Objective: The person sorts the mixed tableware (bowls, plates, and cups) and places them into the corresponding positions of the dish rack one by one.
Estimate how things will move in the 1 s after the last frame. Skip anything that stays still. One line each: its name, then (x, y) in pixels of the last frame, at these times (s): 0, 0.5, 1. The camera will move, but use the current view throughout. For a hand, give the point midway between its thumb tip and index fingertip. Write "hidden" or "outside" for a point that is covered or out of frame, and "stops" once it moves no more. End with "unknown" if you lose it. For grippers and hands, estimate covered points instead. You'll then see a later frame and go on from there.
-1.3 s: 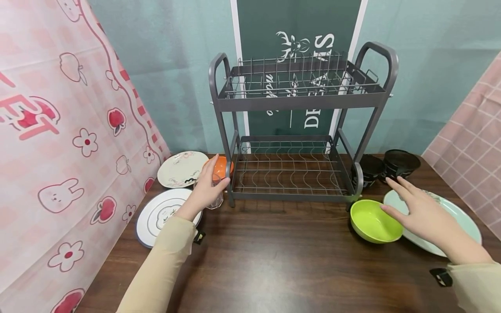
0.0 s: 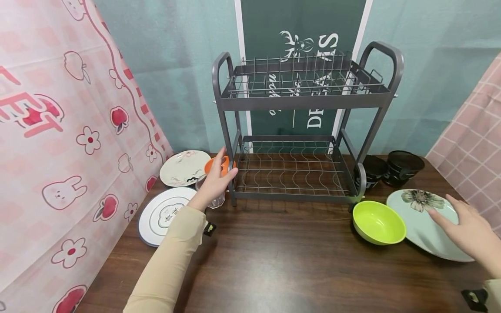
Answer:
right hand: (453, 203) (480, 211) (489, 219)

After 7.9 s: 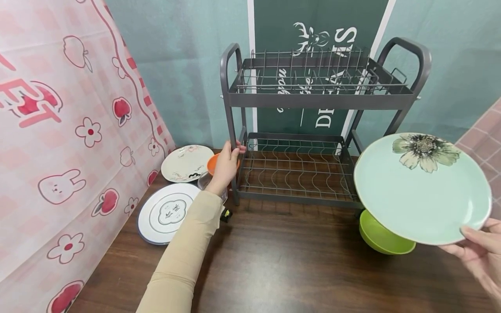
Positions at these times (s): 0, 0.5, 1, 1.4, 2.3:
pale green plate with flower print: (423, 189) (423, 179) (426, 168) (427, 161) (434, 144)
right hand: (473, 221) (474, 215) (474, 204) (471, 196) (483, 181)

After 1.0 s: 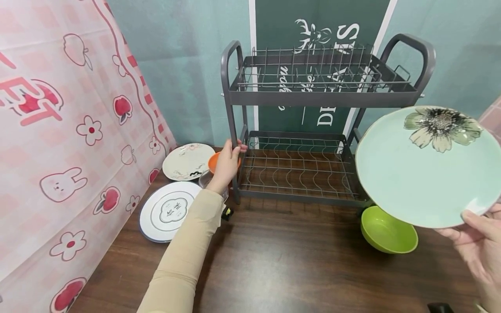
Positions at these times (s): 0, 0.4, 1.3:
pale green plate with flower print: (429, 167) (430, 160) (438, 143)
right hand: (478, 203) (475, 195) (488, 180)

